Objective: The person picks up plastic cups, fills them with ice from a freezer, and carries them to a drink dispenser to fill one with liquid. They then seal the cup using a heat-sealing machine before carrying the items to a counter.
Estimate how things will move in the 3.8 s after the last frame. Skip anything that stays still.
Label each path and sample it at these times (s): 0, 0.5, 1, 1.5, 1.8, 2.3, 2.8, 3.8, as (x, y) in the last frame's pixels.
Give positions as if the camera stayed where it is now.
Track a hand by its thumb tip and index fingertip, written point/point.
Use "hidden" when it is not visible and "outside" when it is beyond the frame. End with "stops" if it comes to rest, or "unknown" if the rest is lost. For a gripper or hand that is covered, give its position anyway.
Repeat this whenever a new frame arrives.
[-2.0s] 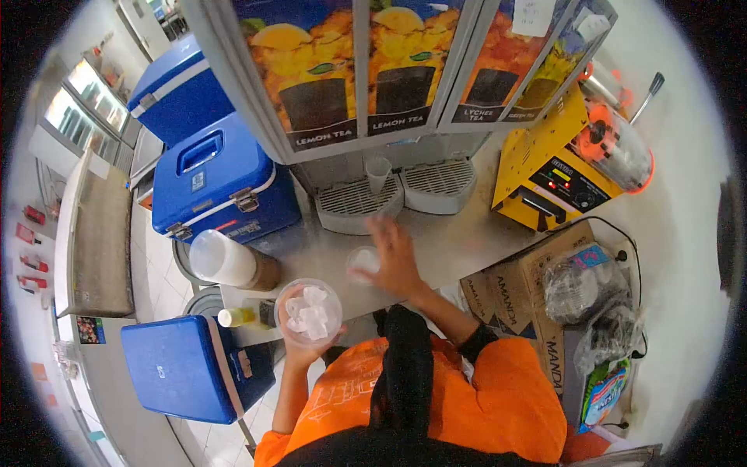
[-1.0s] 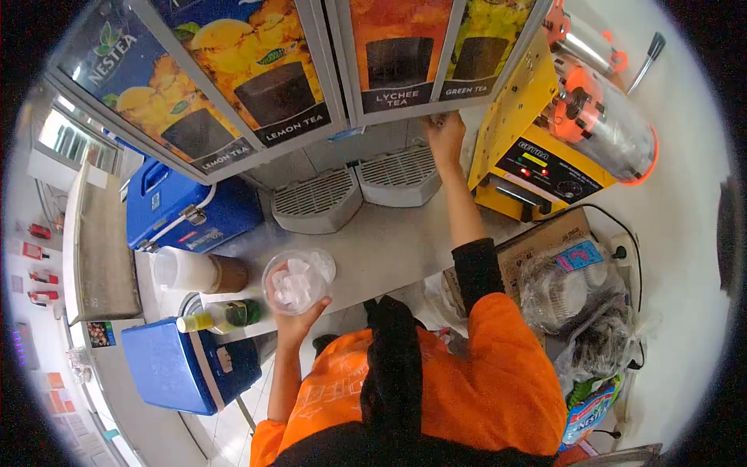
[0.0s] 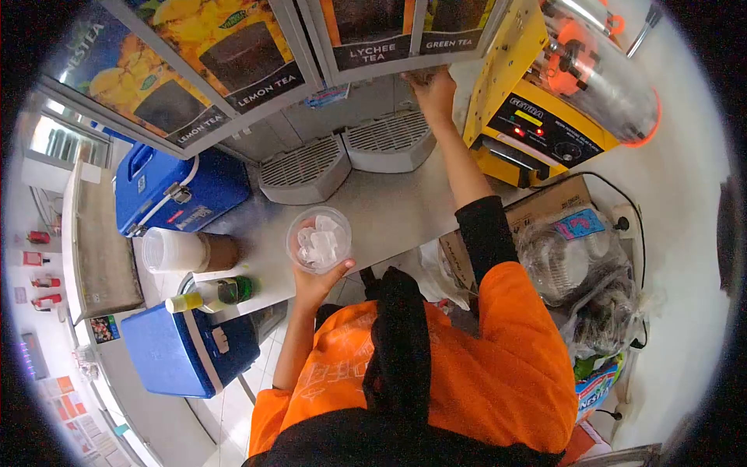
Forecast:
clear plastic cup with ice: (319, 241) (327, 235) (324, 231) (327, 231) (332, 223) (366, 151) (386, 152) (368, 155)
small clear measuring cup: (424, 77) (424, 75) (423, 73) (422, 73) (424, 71) (430, 74) (415, 122) (426, 90)
left hand: (352, 263)/(313, 226) (359, 258)/(319, 220) (356, 255)/(317, 219) (359, 254)/(319, 218) (362, 246)/(322, 210) (390, 171)/(362, 139) (407, 176)/(384, 134) (390, 177)/(362, 136)
right hand: (405, 76)/(429, 61) (404, 74)/(427, 67) (404, 75)/(430, 58) (405, 72)/(429, 59) (405, 70)/(427, 57) (409, 78)/(433, 63) (432, 133)/(424, 105) (413, 110)/(428, 86)

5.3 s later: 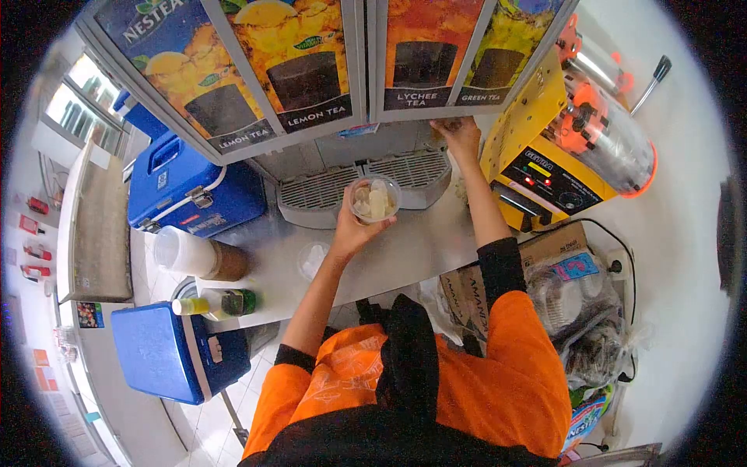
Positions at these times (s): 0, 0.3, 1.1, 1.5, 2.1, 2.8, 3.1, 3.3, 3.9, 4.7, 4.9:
clear plastic cup with ice: (375, 200) (379, 199) (402, 200) (402, 203) (385, 198) (377, 204) (384, 216) (382, 223) (377, 231) stops
small clear measuring cup: (447, 127) (450, 125) (425, 177) (423, 179) (455, 135) (452, 125) (448, 137) (414, 194) (393, 217) (412, 147) (399, 133)
left hand: (394, 221)/(367, 182) (398, 221)/(373, 183) (421, 224)/(398, 177) (419, 227)/(397, 181) (407, 222)/(379, 177) (399, 223)/(364, 180) (400, 233)/(373, 197) (398, 239)/(373, 205) (395, 248)/(365, 214) (327, 290)/(295, 277) (329, 283)/(286, 264)
right hand: (432, 123)/(449, 116) (433, 119)/(448, 114) (446, 182)/(428, 160) (444, 187)/(422, 168) (438, 144)/(454, 126) (434, 121)/(452, 112) (431, 145)/(448, 126) (418, 202)/(413, 177) (406, 222)/(389, 209) (396, 165)/(415, 146) (385, 134)/(407, 120)

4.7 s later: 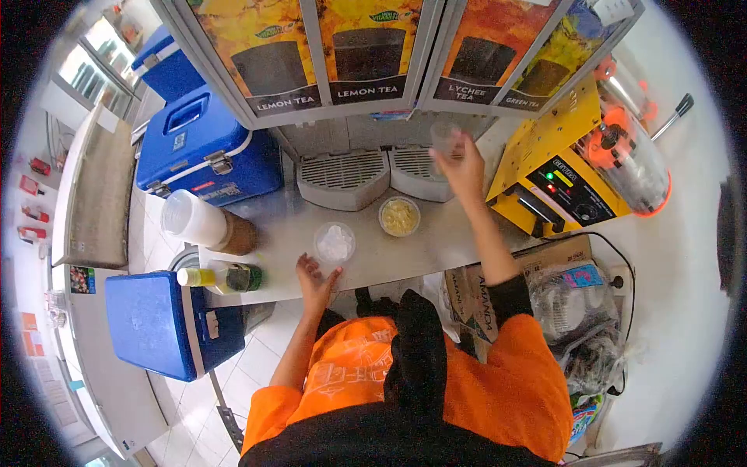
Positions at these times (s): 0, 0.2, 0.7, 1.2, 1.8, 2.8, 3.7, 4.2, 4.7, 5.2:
clear plastic cup with ice: (334, 243) (334, 243) (335, 244) (335, 243) (335, 243) (388, 165) (411, 169) (401, 169) (381, 166) (387, 164)
small clear measuring cup: (447, 139) (434, 124) (426, 125) (424, 125) (427, 124) (436, 119) (435, 149) (441, 136) (432, 122) (434, 122)
left hand: (340, 272)/(307, 257) (344, 265)/(301, 242) (352, 261)/(305, 228) (354, 261)/(305, 227) (355, 260)/(304, 226) (406, 183)/(354, 132) (431, 196)/(386, 134) (421, 191)/(373, 132) (403, 186)/(352, 131) (406, 186)/(357, 130)
right hand: (430, 154)/(450, 138) (420, 122)/(443, 112) (415, 117)/(438, 107) (413, 116)/(433, 110) (416, 116)/(433, 110) (422, 117)/(441, 108) (453, 156)/(435, 139) (430, 147)/(444, 126) (417, 118)/(436, 115) (418, 120)/(435, 111)

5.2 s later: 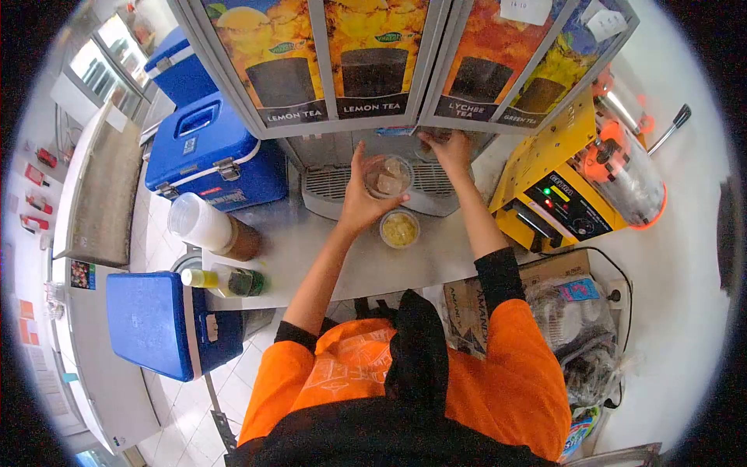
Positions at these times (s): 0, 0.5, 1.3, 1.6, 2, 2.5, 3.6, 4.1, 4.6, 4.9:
clear plastic cup with ice: (389, 177) (391, 177) (397, 178) (400, 178) (448, 191) (530, 224) (553, 246) hidden hidden hidden
small clear measuring cup: (435, 138) (439, 139) (419, 165) (437, 157) stops
metal sliding cup tray of sealer: (532, 226) (532, 226) (532, 226) (532, 226) (532, 226) (539, 250) (536, 261) (539, 237) (569, 224) (569, 224)
right hand: (420, 135)/(437, 127) (424, 142)/(440, 128) (437, 172)/(425, 150) (424, 165)/(438, 145) (494, 212)/(493, 211) (513, 266)/(506, 257) (499, 281)/(491, 284) (517, 242)/(512, 245) (675, 251)/(669, 241) (676, 112)/(690, 122)

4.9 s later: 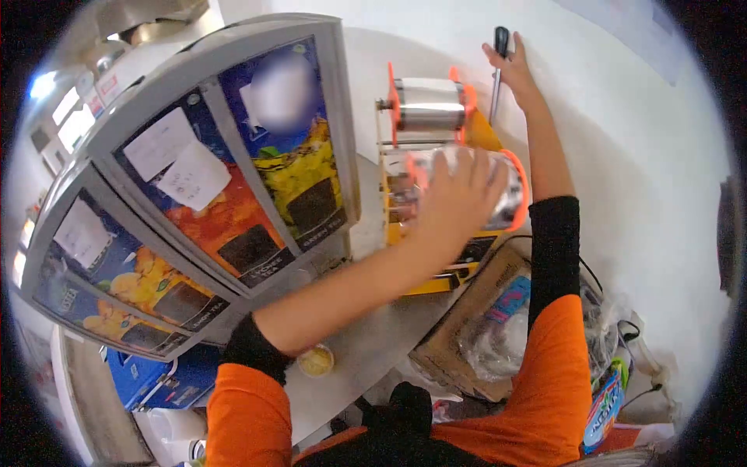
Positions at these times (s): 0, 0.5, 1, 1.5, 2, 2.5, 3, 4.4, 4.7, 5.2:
clear plastic cup with ice: (315, 360) (315, 360) (315, 360) (315, 360) (315, 360) (315, 360) (315, 360) (315, 360) (319, 361) (337, 332)
clear plastic cup with ice: hidden hidden hidden hidden hidden (432, 295) (431, 301) (342, 340) (342, 342) (356, 344)
metal sliding cup tray of sealer: (430, 286) (430, 286) (430, 286) (430, 286) (430, 286) (432, 313) (427, 317) (435, 307) stops
metal sealer lever with black grip: (498, 64) (562, 189) (542, 270) (508, 77) (491, 110) stops
left hand: (475, 208)/(493, 165) (483, 217)/(501, 193) (481, 214)/(504, 192) (480, 213)/(501, 188) (423, 303)/(420, 291) (411, 351)/(416, 341) (391, 307)/(410, 308) (333, 393)/(312, 378) (328, 377)/(316, 343) (342, 354)/(337, 304)
right hand: (487, 50)/(512, 40) (629, 167)/(616, 201) (594, 301)/(570, 322) (507, 39)/(516, 26) (620, 271)/(625, 240) (472, 351)/(469, 348) (432, 311)/(442, 289) (343, 353)/(349, 332) (348, 355)/(349, 333) (403, 366)/(397, 363)

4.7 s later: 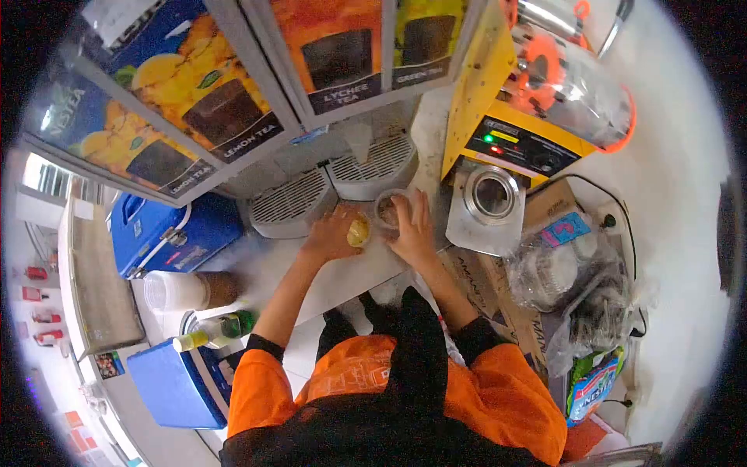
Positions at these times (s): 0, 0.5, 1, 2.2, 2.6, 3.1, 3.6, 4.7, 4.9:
clear plastic cup with ice: (355, 231) (406, 188) (511, 195) hidden hidden hidden hidden hidden hidden
metal sliding cup tray of sealer: (487, 207) (487, 207) (487, 207) (488, 177) stops
metal sealer lever with black grip: (617, 21) (617, 21) (617, 21) (617, 21) (617, 21) (642, 45) (631, 193) (628, 15) (628, 15)
left hand: (360, 252)/(357, 210) (410, 217)/(420, 155) (506, 215)/(526, 175) (595, 98)/(588, 64) (580, 126)/(609, 78) (581, 126)/(611, 117) (584, 126)/(612, 118) (533, 199)/(543, 181) (494, 190)/(494, 182)
right hand: (390, 231)/(400, 206) (448, 259)/(439, 255) (464, 249)/(446, 246) (458, 186)/(465, 174) (671, 102)/(671, 94) unknown

